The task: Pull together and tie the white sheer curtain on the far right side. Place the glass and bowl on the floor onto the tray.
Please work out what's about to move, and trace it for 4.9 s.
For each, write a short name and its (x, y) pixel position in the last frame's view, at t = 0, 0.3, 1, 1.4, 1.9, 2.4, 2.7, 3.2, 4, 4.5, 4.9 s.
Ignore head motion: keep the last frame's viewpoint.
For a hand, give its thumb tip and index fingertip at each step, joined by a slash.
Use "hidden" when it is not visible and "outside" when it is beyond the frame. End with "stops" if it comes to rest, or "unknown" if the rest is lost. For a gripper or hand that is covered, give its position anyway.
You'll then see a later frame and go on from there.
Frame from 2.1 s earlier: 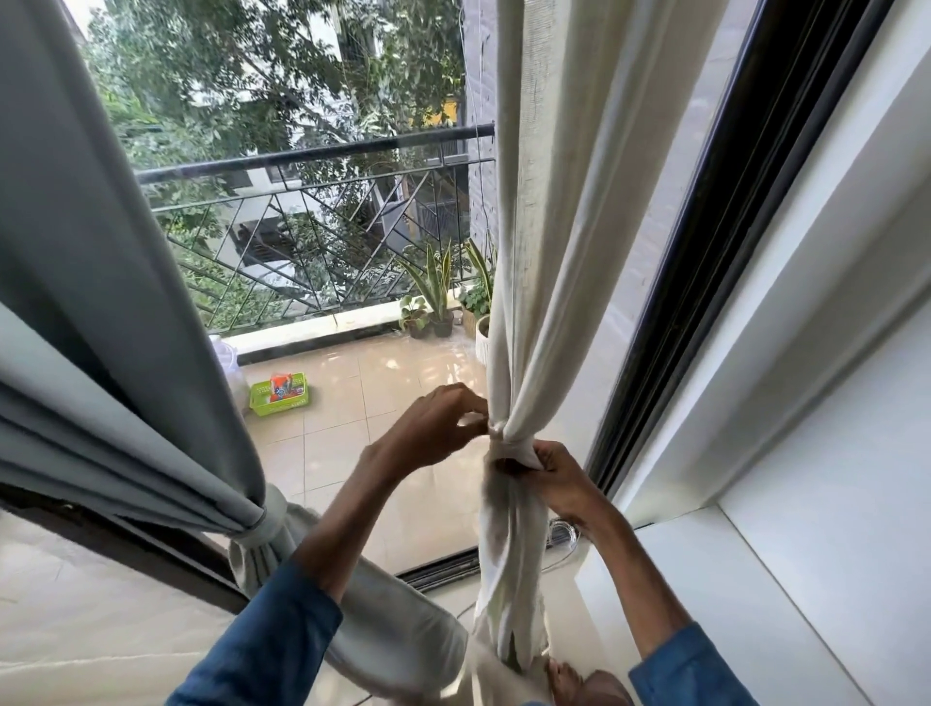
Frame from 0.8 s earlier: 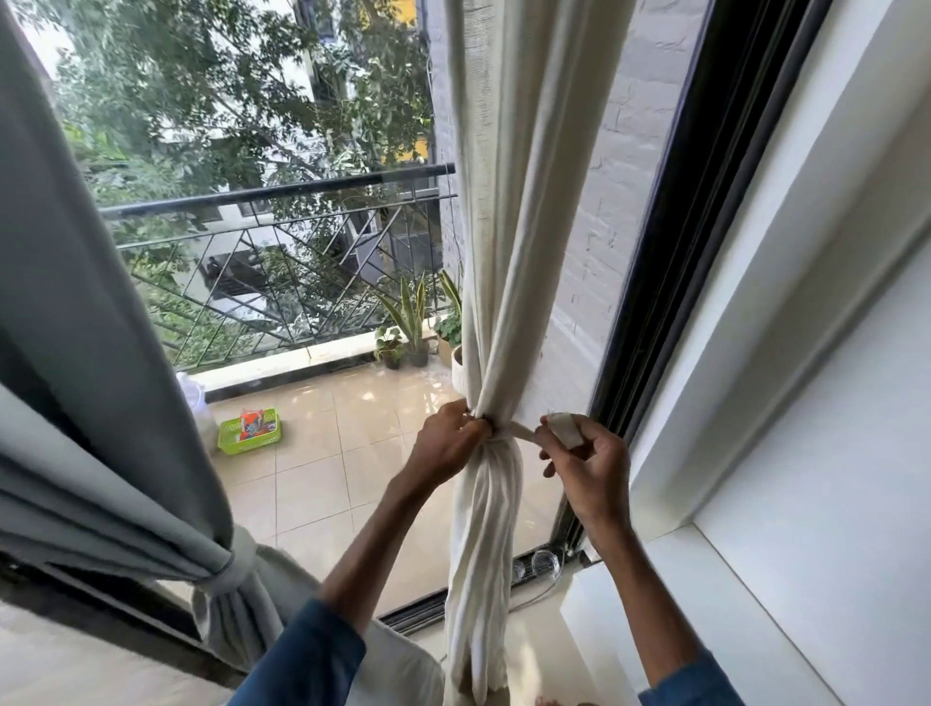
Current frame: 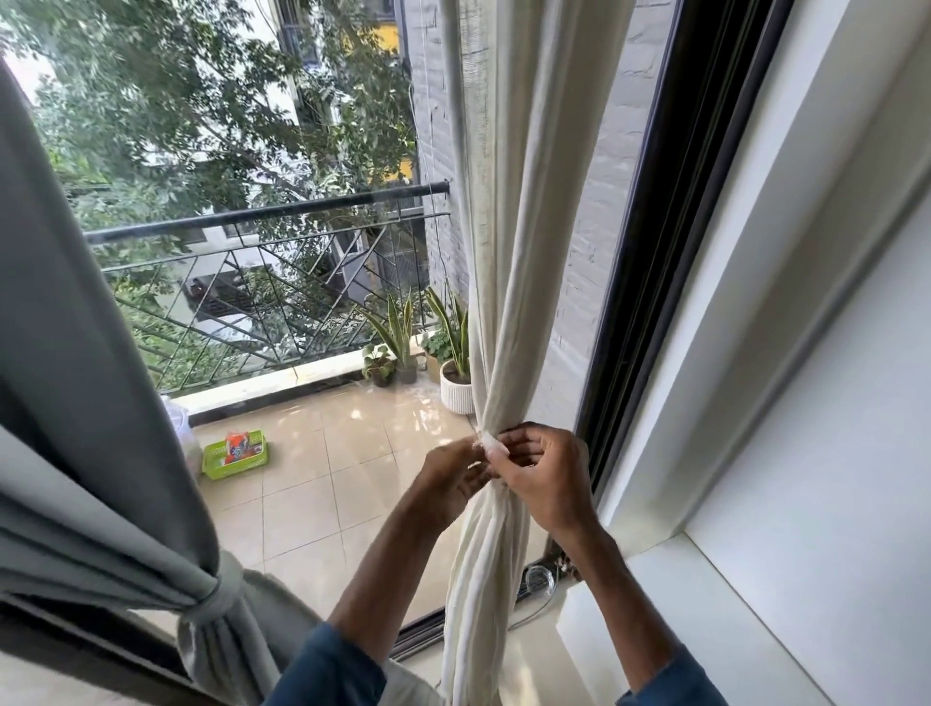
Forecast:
white sheer curtain: (506, 376) (505, 378) (508, 379) (500, 384) (518, 386) (500, 380) (504, 391) (500, 390) (451, 408) (410, 551) (444, 575)
white fabric curtain tieback: (492, 445) (481, 452) (476, 453) (473, 454) (492, 451) (495, 450) (486, 457) (485, 456) (502, 476) (502, 476) hidden
left hand: (493, 456)/(506, 450) (480, 470)/(498, 456) (487, 469)/(499, 469) (474, 466)/(486, 460) (494, 468)/(502, 458) (476, 453)/(486, 451) (477, 456)/(484, 455) (478, 444)/(473, 470) (582, 518)/(583, 540) (569, 559)/(567, 561) (564, 560)/(563, 570)
right hand: (489, 447)/(496, 447) (481, 459)/(475, 445) (485, 457)/(487, 443) (491, 502)/(491, 488) (493, 474)/(501, 470) (502, 480)/(505, 484) (495, 468)/(498, 468) (506, 479)/(488, 442) (624, 542)/(610, 525) (614, 564)/(603, 553) (581, 566)/(572, 560)

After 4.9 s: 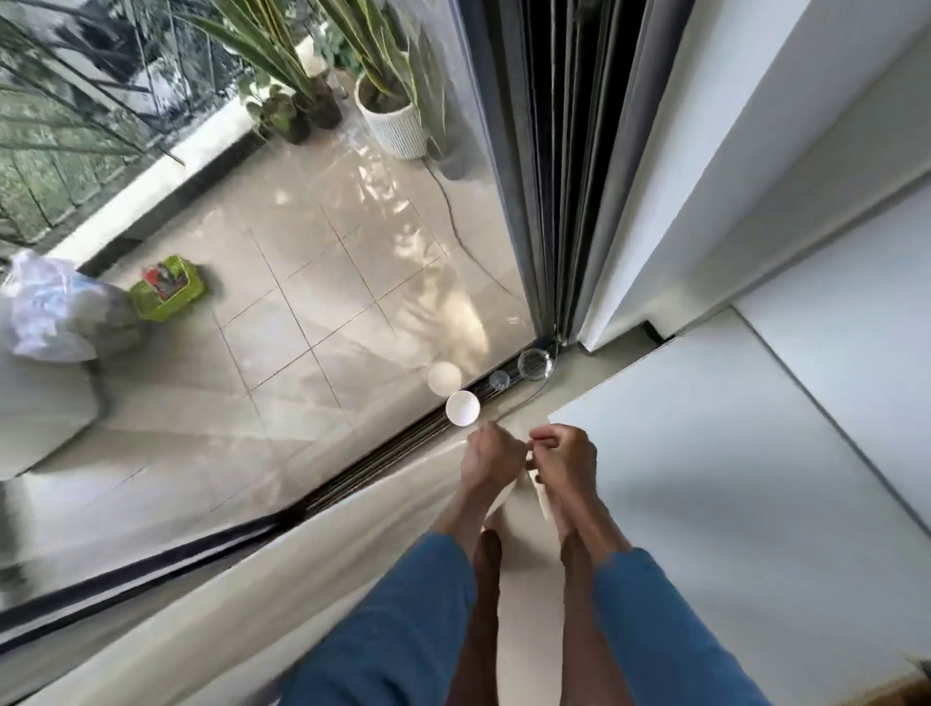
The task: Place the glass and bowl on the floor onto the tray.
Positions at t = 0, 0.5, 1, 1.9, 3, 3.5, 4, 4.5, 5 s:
white sheer curtain: (247, 619) (276, 488) (335, 449) (350, 441) (461, 456) stops
small clear glass: (499, 381) (499, 381) (499, 381) (495, 388) (531, 591) outside outside outside outside
clear glass bowl: (534, 364) (534, 364) (534, 364) (533, 370) (590, 627) outside outside outside outside
left hand: (511, 448)/(511, 460) (489, 426)/(486, 435) (500, 415)/(494, 425) (496, 396)/(499, 402) (516, 584)/(503, 604) outside outside outside outside
right hand: (538, 451)/(526, 440) (514, 438)/(509, 431) (510, 419)/(510, 420) (530, 383)/(523, 388) (578, 649)/(562, 657) outside outside outside outside

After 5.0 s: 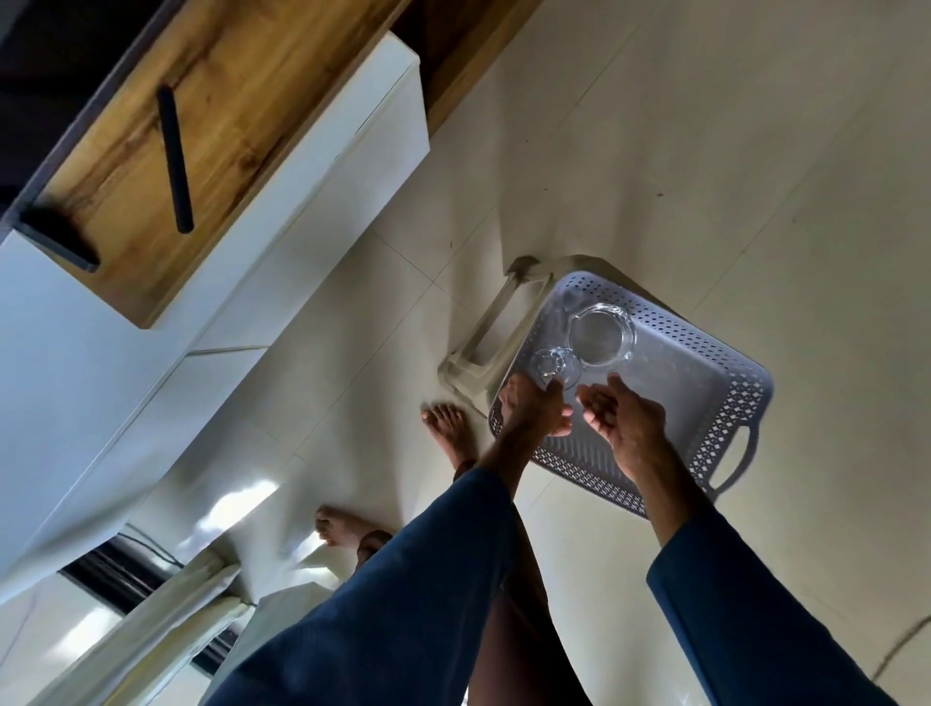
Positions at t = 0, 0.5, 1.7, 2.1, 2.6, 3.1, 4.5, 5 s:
white sheer curtain: (153, 633) (153, 633) outside outside outside outside (128, 698) (128, 698)
white bowl: (149, 626) (149, 626) (149, 626) (149, 626) (159, 621) (98, 650) (532, 454) (571, 427)
left hand: (558, 379)/(544, 389) (359, 469)/(374, 481) outside (125, 700)/(137, 699) (174, 666)/(178, 665) outside (478, 556)/(483, 558) (511, 507)/(515, 520)
right hand: (604, 380)/(590, 392) (384, 425)/(385, 445) (44, 683)/(59, 681) (117, 646)/(108, 662) (166, 612)/(183, 603) (122, 635)/(140, 645) (564, 464)/(564, 498) (592, 437)/(593, 468)

